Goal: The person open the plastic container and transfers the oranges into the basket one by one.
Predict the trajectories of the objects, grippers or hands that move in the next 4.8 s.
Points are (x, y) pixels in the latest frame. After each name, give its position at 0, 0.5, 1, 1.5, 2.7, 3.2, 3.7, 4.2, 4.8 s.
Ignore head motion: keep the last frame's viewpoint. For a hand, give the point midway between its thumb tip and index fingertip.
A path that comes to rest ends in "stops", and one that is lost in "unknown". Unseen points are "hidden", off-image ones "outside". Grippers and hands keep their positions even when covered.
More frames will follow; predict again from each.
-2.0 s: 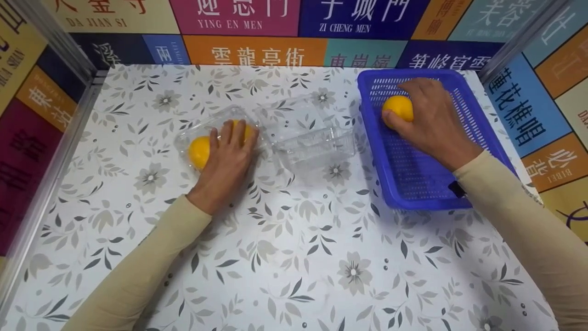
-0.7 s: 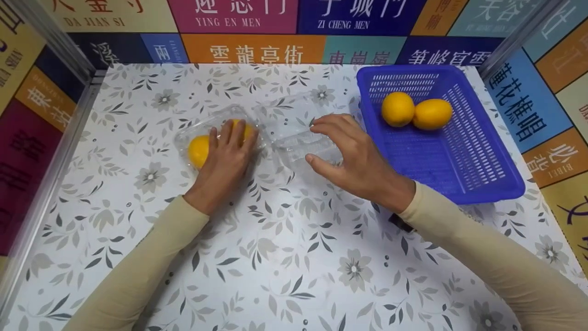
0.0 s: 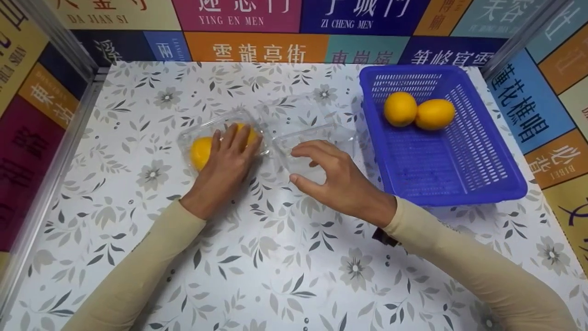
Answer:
clear plastic clamshell container: (222, 138) (224, 143) (224, 146) (227, 149) stops
left hand: (262, 143) (264, 150) (267, 156) (266, 161) (268, 167) (269, 169) (268, 168) (270, 165) (266, 162)
right hand: (297, 162) (284, 188) (279, 183) (275, 179) stops

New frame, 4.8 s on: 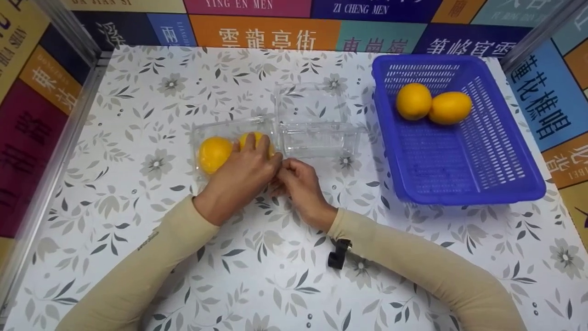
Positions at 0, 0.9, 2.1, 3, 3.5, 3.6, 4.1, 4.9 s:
left hand: (272, 155) (275, 152) (264, 157) (247, 155) (233, 155) (231, 156) (220, 156) (212, 156)

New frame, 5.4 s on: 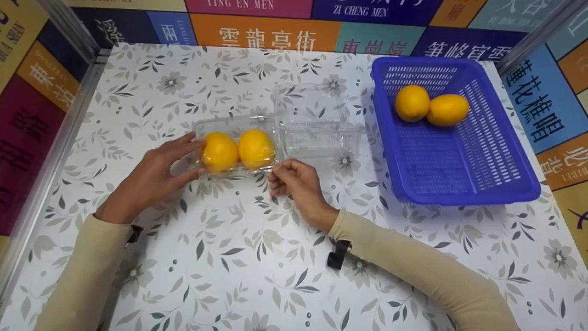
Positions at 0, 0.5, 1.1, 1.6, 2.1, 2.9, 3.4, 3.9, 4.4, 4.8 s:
right hand: (278, 167) (278, 166) (267, 172) (248, 175) (231, 178) (218, 175) stops

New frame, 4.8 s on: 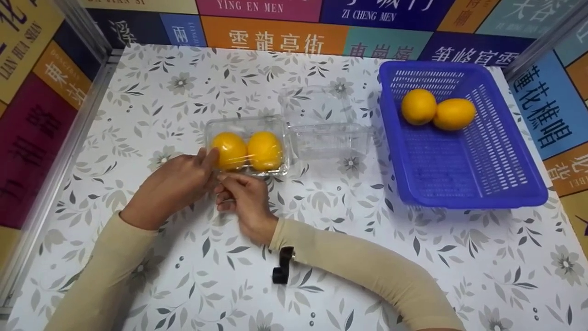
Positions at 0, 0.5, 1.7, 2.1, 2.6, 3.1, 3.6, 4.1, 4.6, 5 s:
clear plastic clamshell container: (246, 145) (246, 145) (246, 131) stops
left hand: (218, 158) (216, 158) (206, 106) (211, 114) (217, 123) (219, 127) (215, 133) stops

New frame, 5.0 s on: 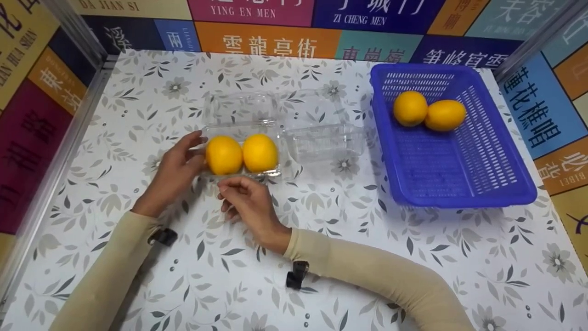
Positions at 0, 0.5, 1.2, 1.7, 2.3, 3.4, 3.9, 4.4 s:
right hand: (226, 183) (226, 177) (227, 174) (231, 163) (230, 157) (227, 149) (227, 151) (227, 146)

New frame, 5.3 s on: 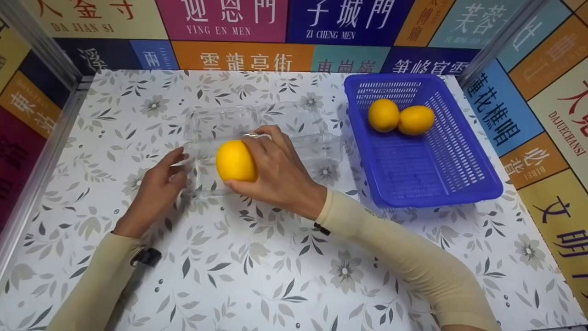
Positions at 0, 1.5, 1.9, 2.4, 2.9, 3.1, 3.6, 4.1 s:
orange: (237, 163) (307, 140) (322, 131) (340, 117) (363, 106) (368, 107) (378, 107) (379, 118)
right hand: (238, 160) (310, 135) (325, 126) (345, 109) (370, 97) (374, 96) (382, 96) (381, 110)

